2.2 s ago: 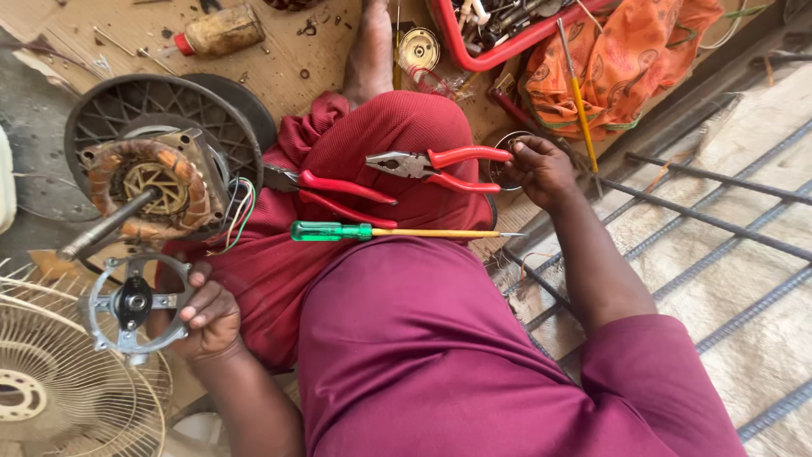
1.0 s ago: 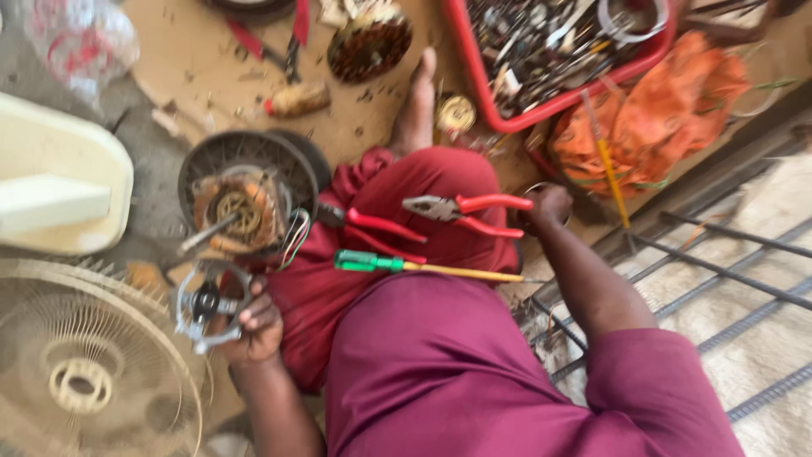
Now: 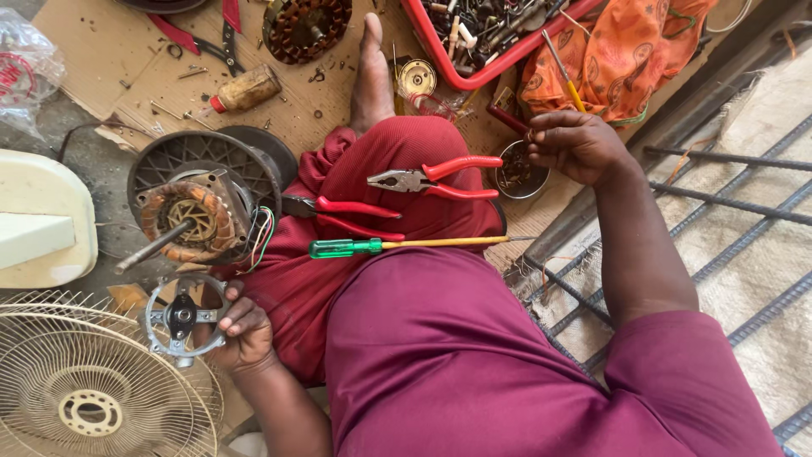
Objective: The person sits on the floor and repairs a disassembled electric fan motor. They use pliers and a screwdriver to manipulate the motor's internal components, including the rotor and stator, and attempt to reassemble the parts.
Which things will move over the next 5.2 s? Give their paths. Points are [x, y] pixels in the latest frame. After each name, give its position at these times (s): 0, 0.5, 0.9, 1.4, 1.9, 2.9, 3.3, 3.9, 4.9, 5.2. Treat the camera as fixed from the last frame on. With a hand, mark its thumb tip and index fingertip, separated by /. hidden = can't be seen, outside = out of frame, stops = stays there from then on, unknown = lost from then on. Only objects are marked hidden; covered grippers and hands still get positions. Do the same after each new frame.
silver motor end bracket: [184, 316] [221, 290] [222, 293] [237, 275] [237, 275] [236, 270] [238, 272] [219, 274] [155, 257] [182, 239]
left hand: [195, 308]/[209, 271] [206, 309]/[223, 259] [202, 311]/[225, 260] [222, 290]/[242, 256] [217, 288]/[234, 255] [215, 283]/[235, 255] [212, 286]/[235, 251] [183, 315]/[181, 271] [126, 304]/[63, 257] [189, 278]/[132, 247]
right hand: [545, 134]/[537, 120] [469, 88]/[466, 85] [264, 195]/[234, 191] [216, 227]/[196, 223] [189, 245]/[141, 243] [213, 223]/[179, 209] [226, 200]/[192, 197] [294, 311]/[237, 258] [200, 252]/[174, 181] [253, 298]/[173, 179]

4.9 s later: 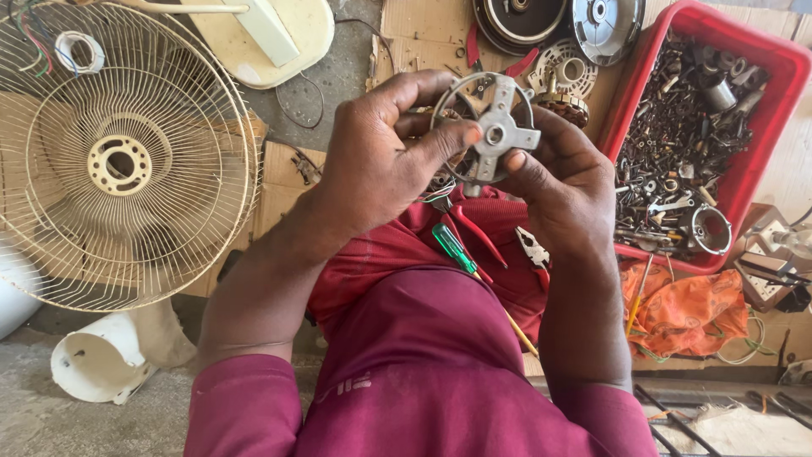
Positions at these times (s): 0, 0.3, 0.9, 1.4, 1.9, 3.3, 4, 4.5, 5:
silver motor end bracket: [485, 129] [520, 138] [583, 209] [574, 203] [565, 198] [567, 197] [559, 174] [472, 117] [461, 112]
fan motor with copper windings and shaft: [438, 171] [439, 162] [443, 142] [447, 141] [358, 92] [422, 119] [435, 125] stops
left hand: [473, 133]/[460, 79] [519, 158]/[520, 115] [442, 162]/[458, 73] [450, 172]/[458, 100] [346, 132]/[354, 65] [435, 155]/[403, 78] [445, 158]/[401, 81] [446, 162]/[410, 92] [446, 157]/[406, 94]
right hand: [513, 153]/[516, 110] [494, 205]/[517, 109] [619, 235]/[582, 186] [612, 223]/[584, 201] [599, 218]/[574, 205] [604, 215]/[573, 189] [584, 201]/[572, 141] [440, 178]/[518, 53] [431, 171]/[493, 64]

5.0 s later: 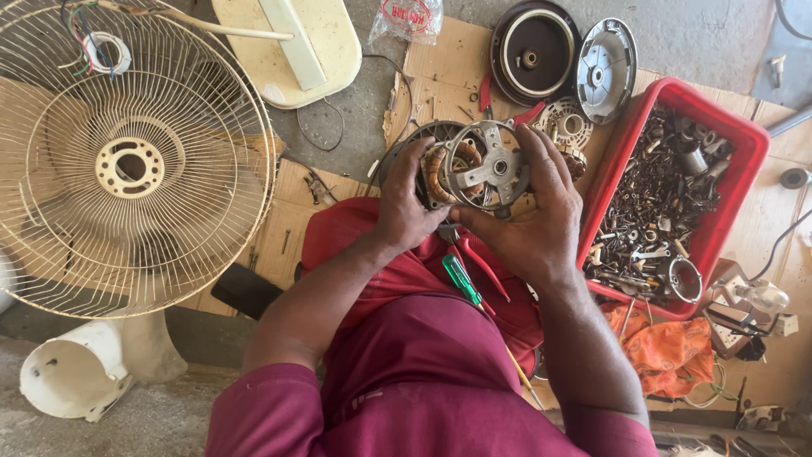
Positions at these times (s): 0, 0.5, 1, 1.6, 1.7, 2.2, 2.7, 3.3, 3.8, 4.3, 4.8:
silver motor end bracket: [488, 165] [477, 168] [473, 168] [456, 168] [455, 168] [455, 169] [452, 168] [453, 161] stops
left hand: [456, 199]/[429, 139] [451, 200]/[428, 138] [454, 197]/[427, 137] [454, 197]/[419, 132] [452, 199]/[416, 129] [450, 202]/[413, 128] [449, 200]/[416, 134] [436, 151]/[424, 141] [438, 151]/[431, 132] [431, 153]/[425, 130] [432, 154]/[420, 134]
right hand: [453, 214]/[522, 127] [447, 214]/[499, 132] [447, 221]/[485, 119] [436, 212]/[475, 126] [436, 215]/[472, 128] [439, 216]/[468, 126] [432, 212]/[465, 127] [485, 155]/[477, 136] [481, 147]/[475, 133] [480, 189]/[479, 158] [498, 130]/[495, 115]

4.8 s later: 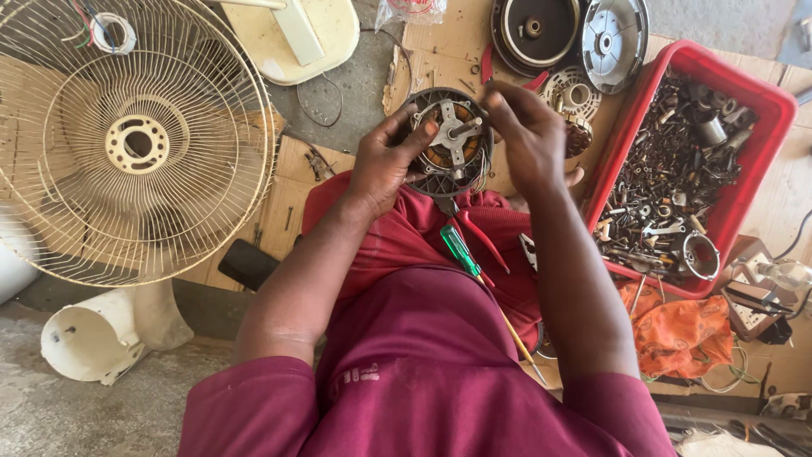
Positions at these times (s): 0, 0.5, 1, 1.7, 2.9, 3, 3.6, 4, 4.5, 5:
red-handled combination pliers: [529, 254] [529, 254] [529, 254] [529, 254] [529, 254] [529, 254] [540, 260] [504, 171] [483, 136] [539, 209]
left hand: [428, 127]/[417, 110] [429, 126]/[421, 103] [429, 128]/[419, 107] [440, 69]/[426, 135] [418, 84]/[411, 92] [422, 85]/[421, 125] [418, 76]/[420, 111] [414, 81]/[420, 116] [413, 80]/[420, 113] [410, 83]/[415, 110]
right hand: [494, 101]/[493, 87] [468, 63]/[438, 89] [464, 73]/[447, 93] [466, 53]/[458, 88] [452, 64]/[451, 80] [467, 72]/[463, 81] [538, 293]/[554, 247] [511, 219]/[524, 152] [518, 164]/[554, 108] [541, 267]/[557, 199]

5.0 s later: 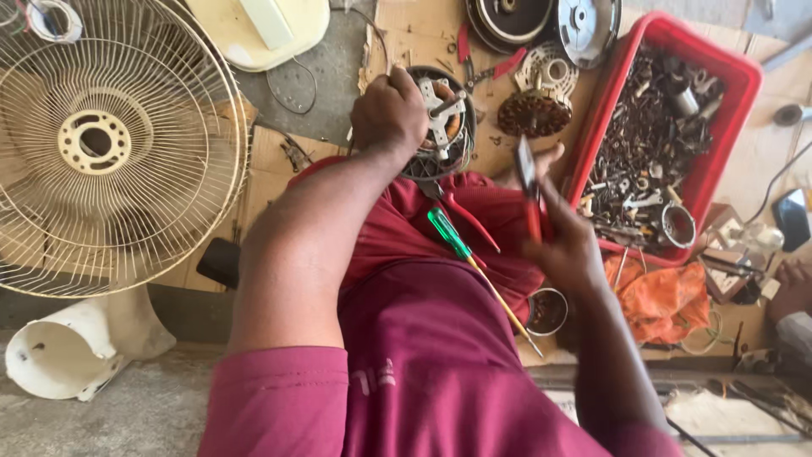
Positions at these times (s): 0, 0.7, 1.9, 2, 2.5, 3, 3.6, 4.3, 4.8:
red-handled combination pliers: [530, 190] [483, 238] stops
right hand: [532, 246]/[546, 179] [453, 107]/[445, 86] [445, 110]/[456, 94] [447, 107]/[466, 99] [443, 103]/[441, 87] [435, 89]/[448, 77] [441, 96]/[446, 86] stops

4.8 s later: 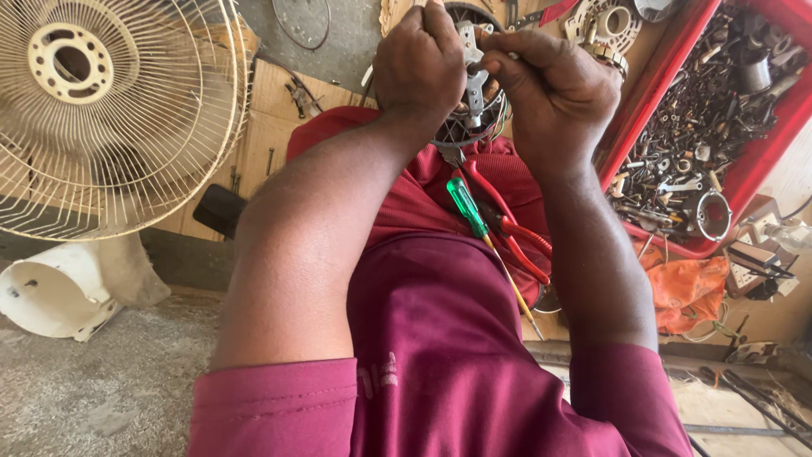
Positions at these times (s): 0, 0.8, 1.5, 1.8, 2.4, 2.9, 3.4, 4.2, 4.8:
red-handled combination pliers: [506, 226] [506, 226] [513, 232] [535, 249] [525, 129] [522, 103] [519, 241] [515, 248] [515, 248]
left hand: [434, 0]/[436, 31] outside/[438, 29] [495, 141]/[457, 14] [496, 126]/[455, 13] [493, 124]/[454, 15] [487, 121]/[453, 12] [494, 111]/[451, 12] [490, 115]/[444, 19] [490, 114]/[445, 10]
right hand: [493, 53]/[501, 37] [495, 77]/[536, 52] [510, 253]/[529, 223] [542, 290]/[543, 267] [530, 175]/[502, 170] [523, 152]/[495, 158] [534, 263]/[523, 253] [496, 74]/[511, 56] [493, 64]/[505, 46]

